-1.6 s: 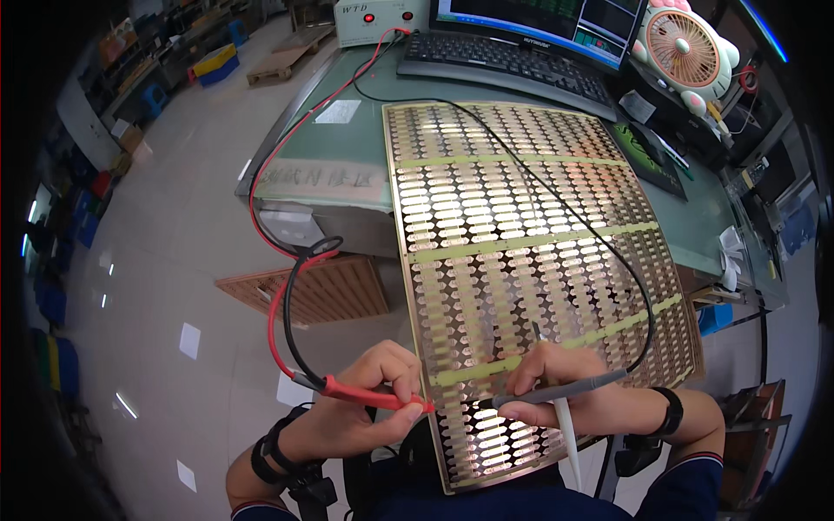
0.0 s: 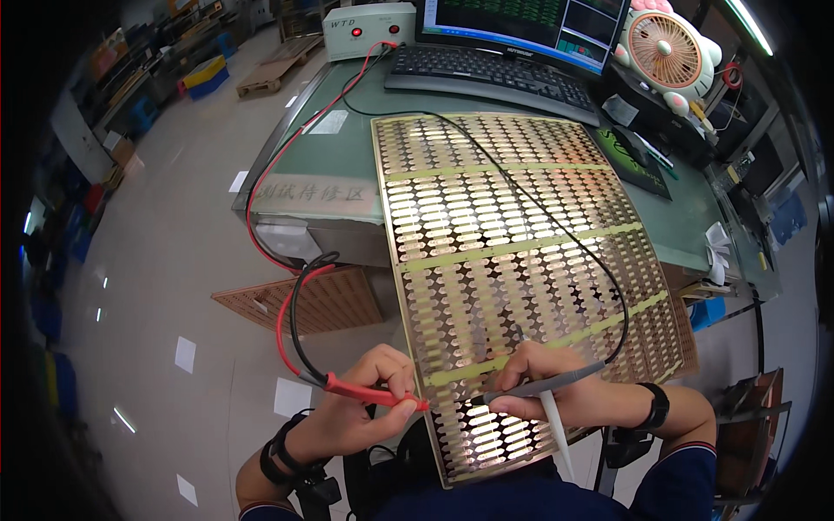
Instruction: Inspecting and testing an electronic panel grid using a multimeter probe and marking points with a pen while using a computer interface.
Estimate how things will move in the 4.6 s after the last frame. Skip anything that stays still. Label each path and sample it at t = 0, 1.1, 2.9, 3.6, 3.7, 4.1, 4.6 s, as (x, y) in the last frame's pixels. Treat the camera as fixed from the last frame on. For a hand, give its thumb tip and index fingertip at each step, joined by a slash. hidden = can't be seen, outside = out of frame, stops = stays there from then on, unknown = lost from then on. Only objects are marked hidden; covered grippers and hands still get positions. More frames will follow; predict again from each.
red test probe: (371, 395) (374, 399) (376, 404) (248, 338) (284, 363) (318, 433) (257, 294)
dark gray test probe: (545, 384) (546, 385) (544, 392) (664, 402) (658, 411) (647, 425) (644, 433)
white pen: (554, 419) (553, 421) (551, 427) (677, 432) (675, 441) (657, 458) (648, 463)
left hand: (411, 408)/(400, 394) (416, 412)/(403, 399) (419, 413)/(405, 402) (222, 343)/(224, 276) (287, 390)/(286, 308) (324, 407)/(299, 345) (231, 255)/(245, 220)
right hand: (494, 412)/(514, 387) (494, 413)/(514, 391) (491, 418)/(511, 395) (652, 418)/(635, 426) (646, 428)/(634, 439) (626, 449)/(623, 454) (621, 449)/(609, 457)

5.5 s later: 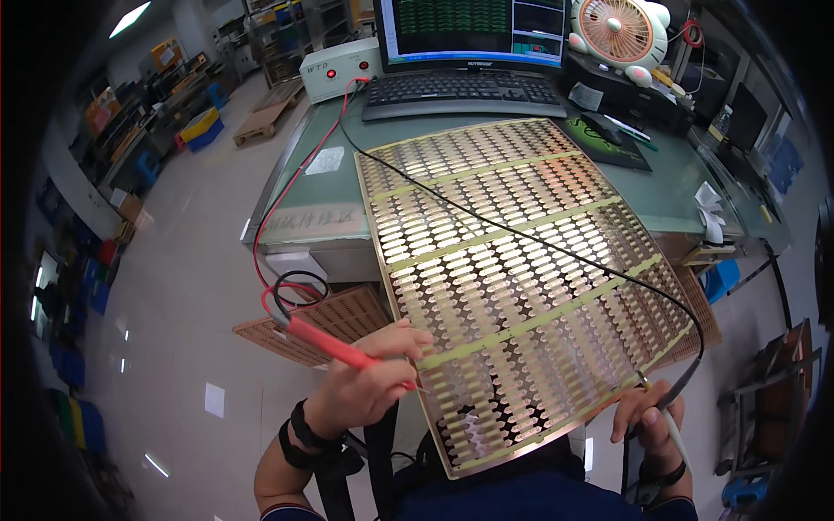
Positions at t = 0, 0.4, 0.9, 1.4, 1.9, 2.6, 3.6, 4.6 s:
gold circuit panel: (515, 271) (516, 271) (519, 274) (525, 274) (526, 274) (516, 265) (505, 33) (625, 35)
red test probe: (341, 349) (353, 382) (372, 381) (371, 374) (366, 375) (378, 351) outside outside
dark gray test probe: (671, 393) (685, 393) (694, 394) (705, 397) (707, 399) (786, 308) outside hidden
white pen: (672, 430) (680, 432) (688, 435) (698, 438) (700, 440) hidden (711, 4) (738, 54)
left hand: (419, 396)/(414, 368) (426, 396)/(426, 383) (430, 374)/(435, 382) (434, 375)/(426, 385) (440, 383)/(433, 380) (435, 375)/(433, 365) (351, 0)/outside outside
right hand: (651, 411)/(640, 413) (661, 414)/(650, 415) (673, 414)/(658, 415) (684, 415)/(670, 417) (687, 418)/(672, 418) (792, 317)/(759, 334) outside outside

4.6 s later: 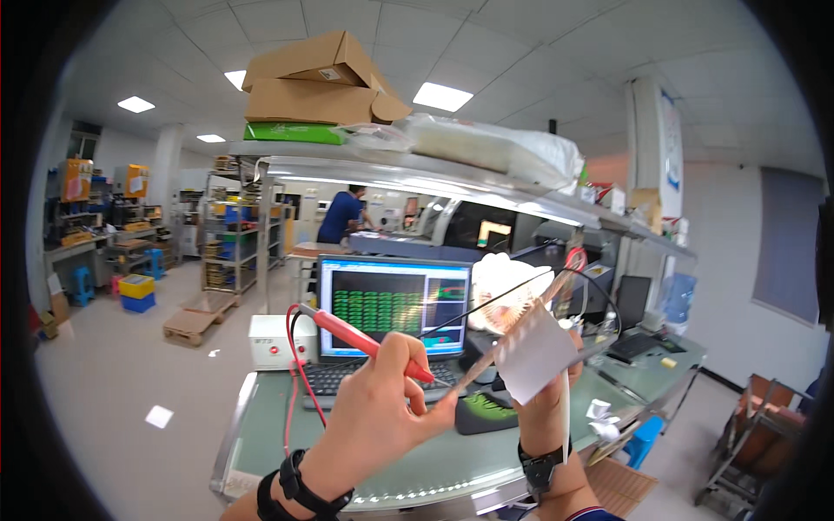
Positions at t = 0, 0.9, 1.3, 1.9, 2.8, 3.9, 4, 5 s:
gold circuit panel: (508, 339) (540, 407) (540, 432) (537, 439) (546, 398) (413, 326) stops
red test probe: (365, 343) (447, 424) (467, 458) (460, 464) (400, 388) (299, 286) stops
dark gray test probe: (584, 354) hidden hidden hidden hidden (466, 250) (466, 250) (450, 254)
white pen: (566, 404) hidden hidden hidden (598, 478) (465, 316) (464, 316) (449, 321)
left hand: (454, 403)/(418, 367) (514, 476)/(495, 449) (523, 491)/(517, 462) (519, 495)/(519, 478) (480, 455)/(457, 420) (362, 320)/(336, 296) (362, 321)/(336, 297) (358, 320)/(343, 294)
right hand: (542, 371)/(542, 357) (629, 375)/(614, 364) (639, 410)/(624, 399) (642, 423)/(623, 412) (593, 401)/(567, 391) (420, 268)/(422, 265) (419, 268)/(422, 265) (404, 268)/(407, 269)

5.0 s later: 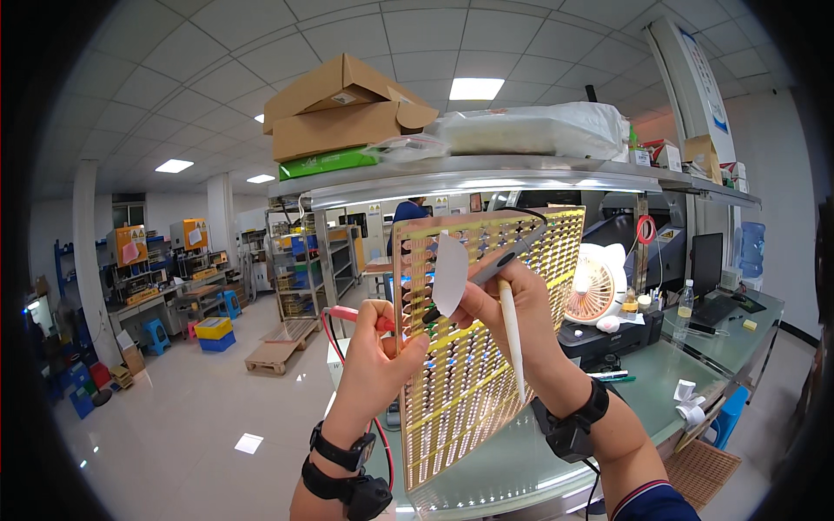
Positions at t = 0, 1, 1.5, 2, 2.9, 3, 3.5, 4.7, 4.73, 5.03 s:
gold circuit panel: (476, 341) (566, 381) (528, 500) (491, 504) stops
red test probe: (352, 315) (449, 422) outside outside (421, 486) (420, 485) (256, 429) (345, 455) stops
dark gray test probe: (502, 260) (718, 259) (689, 414) (641, 414) (438, 456) (425, 460) (244, 416) (350, 454) stops
white pen: (511, 332) (766, 285) (694, 420) (654, 421) (459, 465) (440, 471) (536, 402) (520, 408) stops
left hand: (420, 341)/(402, 317) (530, 480)/(502, 450) outside outside (422, 504)/(393, 454) (426, 499)/(405, 455) (258, 423)/(259, 414) (350, 441)/(366, 456) stops
right hand: (455, 284)/(460, 284) (726, 272)/(728, 302) (681, 410)/(687, 416) (638, 422)/(642, 431) (429, 463)/(439, 461) (414, 464)/(430, 463) (513, 394)/(514, 398) (518, 396)/(518, 386) stops

